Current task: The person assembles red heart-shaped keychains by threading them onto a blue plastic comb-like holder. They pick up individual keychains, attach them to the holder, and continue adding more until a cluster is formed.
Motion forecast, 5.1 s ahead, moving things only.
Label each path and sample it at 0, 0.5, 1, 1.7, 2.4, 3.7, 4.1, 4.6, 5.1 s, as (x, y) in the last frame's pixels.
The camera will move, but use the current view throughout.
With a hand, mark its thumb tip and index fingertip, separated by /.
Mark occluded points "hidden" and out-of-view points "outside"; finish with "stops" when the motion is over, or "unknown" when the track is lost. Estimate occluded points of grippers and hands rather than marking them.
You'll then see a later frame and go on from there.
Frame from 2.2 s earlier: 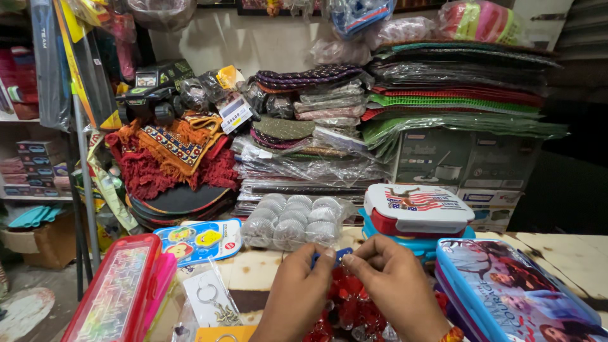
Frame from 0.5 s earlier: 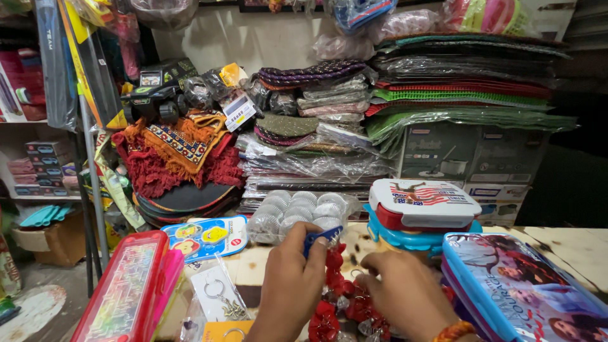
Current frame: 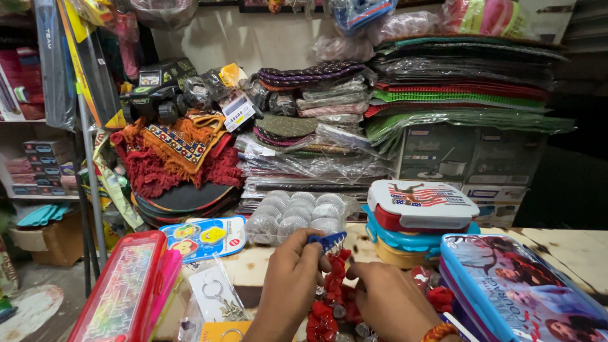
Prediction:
blue comb-like holder with red keychains: (329, 245) (318, 238) (329, 245) (332, 247) (337, 250) (336, 250) (328, 242) (325, 240) (324, 238)
red heart keychain with clear beads: (350, 304) (359, 264) (357, 267) (347, 272) (344, 278) (350, 288) hidden hidden hidden
left hand: (317, 245)/(327, 239) (306, 240)/(315, 236) (321, 249)/(330, 246) (321, 243)/(327, 252) (329, 246)/(336, 254) (335, 251)/(336, 255) (316, 242)/(323, 246) (310, 240)/(320, 240) (310, 241)/(322, 237)
right hand: (359, 293)/(353, 281) (359, 248)/(354, 256) (356, 243)/(346, 249) (354, 253)/(349, 254) (351, 254)/(350, 255) (351, 250)/(352, 251) (341, 310)/(352, 276) (351, 321)/(352, 297) (369, 302)/(371, 301)

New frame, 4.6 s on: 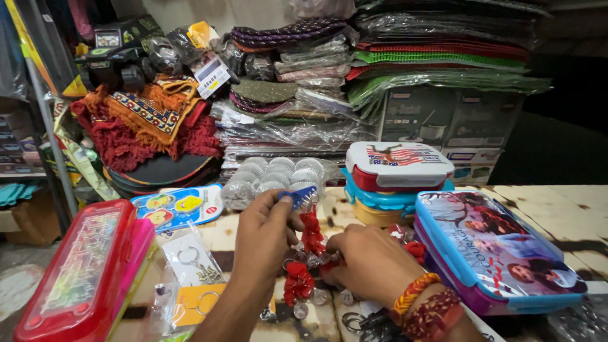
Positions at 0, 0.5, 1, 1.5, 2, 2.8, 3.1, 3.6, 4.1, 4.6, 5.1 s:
blue comb-like holder with red keychains: (302, 200) (301, 197) (305, 201) (309, 202) (306, 202) (305, 207) (308, 222) hidden hidden hidden hidden
red heart keychain with clear beads: (332, 269) (336, 270) (332, 236) (340, 223) (333, 238) (337, 230) (331, 223) (334, 221) (324, 215) (331, 212) (334, 205)
left hand: (287, 201)/(298, 201) (287, 202)/(299, 198) (295, 205)/(306, 206) (298, 209)/(309, 206) (300, 208)/(310, 210) (301, 208)/(309, 214) (306, 220)/(309, 227) (335, 224)/(344, 231) (322, 208)/(334, 225) (335, 228)/(348, 219) (332, 228)/(340, 215)
right hand: (330, 277)/(331, 255) (348, 259)/(349, 258) (338, 213)/(333, 218) (351, 189)/(340, 194) (329, 223)/(321, 208) (356, 187)/(345, 183) (355, 186)/(344, 184) (346, 195)/(339, 188) (353, 185)/(332, 192) (342, 194)/(326, 203) (357, 189)/(341, 198)

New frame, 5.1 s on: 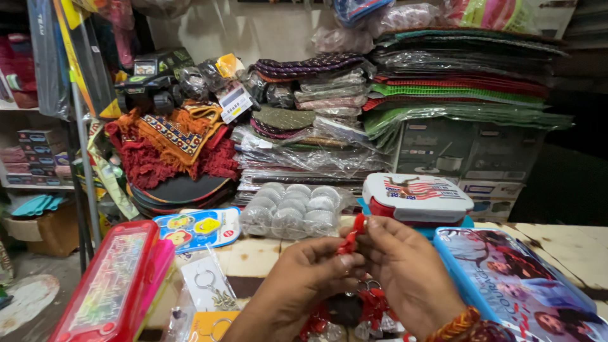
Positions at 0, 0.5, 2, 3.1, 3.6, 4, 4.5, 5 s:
red heart keychain with clear beads: (352, 237) (343, 243) (363, 283) hidden hidden hidden hidden hidden
red heart keychain with clear beads: hidden hidden hidden (336, 274) (337, 257) (343, 265) (353, 258) (354, 257)
left hand: (350, 259)/(358, 246) (344, 248)/(355, 261) (309, 295)/(298, 289) (330, 234)/(336, 236) (323, 230)/(340, 237) (349, 253)/(361, 256) (352, 266)/(364, 250) (352, 271)/(366, 247)
right hand: (376, 221)/(360, 229) (356, 233)/(345, 230) (356, 239)/(360, 239) (343, 242)/(325, 247) (351, 233)/(337, 232) (360, 227)/(350, 233) (372, 220)/(362, 225) (372, 219)/(361, 225)

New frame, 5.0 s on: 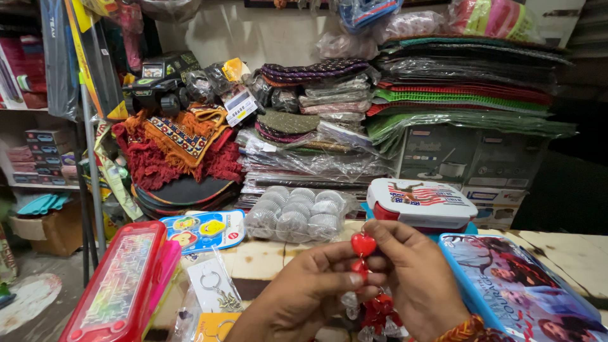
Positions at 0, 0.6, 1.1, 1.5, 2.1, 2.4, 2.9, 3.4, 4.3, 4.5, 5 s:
red heart keychain with clear beads: (361, 262) (367, 257) (377, 246) (381, 246) (379, 256) (389, 267) (376, 295) hidden hidden hidden hidden
red heart keychain with clear beads: (306, 332) (306, 332) (306, 332) (306, 332) (304, 334) (303, 330) (326, 289) (329, 281) (364, 257) (373, 263) (380, 265)
left hand: (358, 276)/(373, 253) (359, 294)/(369, 272) (352, 261)/(366, 268) (313, 261)/(300, 266) (309, 312)/(306, 298) (317, 304)/(312, 295) (332, 248)/(326, 251) (336, 245)/(333, 246) (367, 287)/(373, 282) (367, 309)/(381, 285) (384, 292)/(386, 293)
right hand: (378, 225)/(367, 230) (386, 223)/(379, 229) (401, 217)/(392, 222) (404, 220)/(394, 224) (394, 226)/(382, 232) (390, 231)/(381, 237) (365, 237)/(367, 239) (336, 260)/(330, 254) (385, 222)/(374, 226) (392, 220)/(378, 227) (384, 223)/(369, 228)

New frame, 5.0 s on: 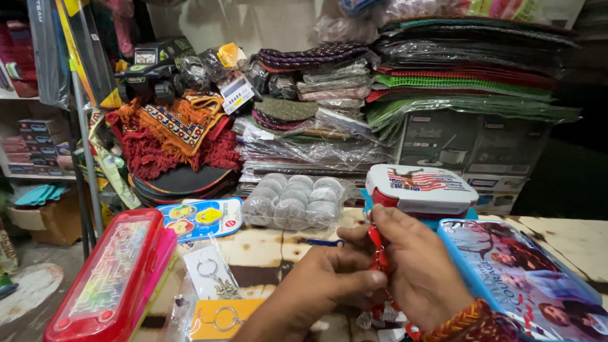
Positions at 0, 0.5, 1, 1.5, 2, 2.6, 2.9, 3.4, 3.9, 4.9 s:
blue comb-like holder with red keychains: (325, 244) (325, 244) (325, 244) (325, 244) (325, 244) (325, 244) (335, 256) (283, 215) (277, 234) (265, 275)
red heart keychain with clear beads: (377, 251) (358, 253) (389, 241) (359, 261) (333, 277) (329, 308) stops
red heart keychain with clear beads: hidden hidden hidden hidden hidden hidden hidden (356, 283) (345, 284) (350, 235)
left hand: (381, 278)/(383, 279) (374, 265)/(386, 270) (358, 255)/(366, 259) (359, 248)/(361, 259) (340, 259)/(338, 269) (327, 244)/(313, 226) (328, 257)/(326, 251) (275, 217)/(271, 217) (319, 227)/(317, 216) (351, 248)/(354, 240)
right hand: (381, 209)/(366, 214) (371, 216)/(358, 227) (411, 202)/(389, 204) (362, 215)/(349, 224) (366, 247)/(376, 244) (357, 281)/(360, 268) (355, 269)/(356, 261) (361, 277)/(374, 270) (357, 277)/(359, 270) (361, 226)/(357, 224)

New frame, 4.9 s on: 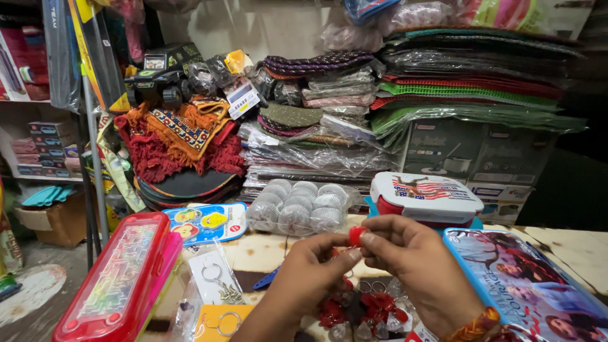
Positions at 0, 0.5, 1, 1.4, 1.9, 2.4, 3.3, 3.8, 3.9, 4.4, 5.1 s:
red heart keychain with clear beads: (355, 241) (360, 262) (355, 268) (353, 269) (359, 246) (364, 239) (357, 249) (372, 250) (366, 252) (341, 260) (340, 283)
left hand: (356, 254)/(360, 246) (364, 265)/(366, 254) (357, 258)/(368, 254) (347, 239)/(353, 267) (358, 253)/(367, 250) (341, 237)/(349, 260) (363, 262)/(366, 257) (350, 276)/(367, 250) (357, 264)/(368, 248) (340, 245)/(342, 250) (321, 243)/(319, 239)
right hand: (367, 232)/(362, 231) (379, 228)/(368, 227) (367, 234)/(360, 227) (360, 244)/(350, 229) (374, 226)/(366, 229) (394, 214)/(384, 219) (374, 222)/(365, 223) (393, 212)/(380, 216) (381, 217)/(371, 219) (362, 236)/(354, 229) (363, 304)/(369, 294)

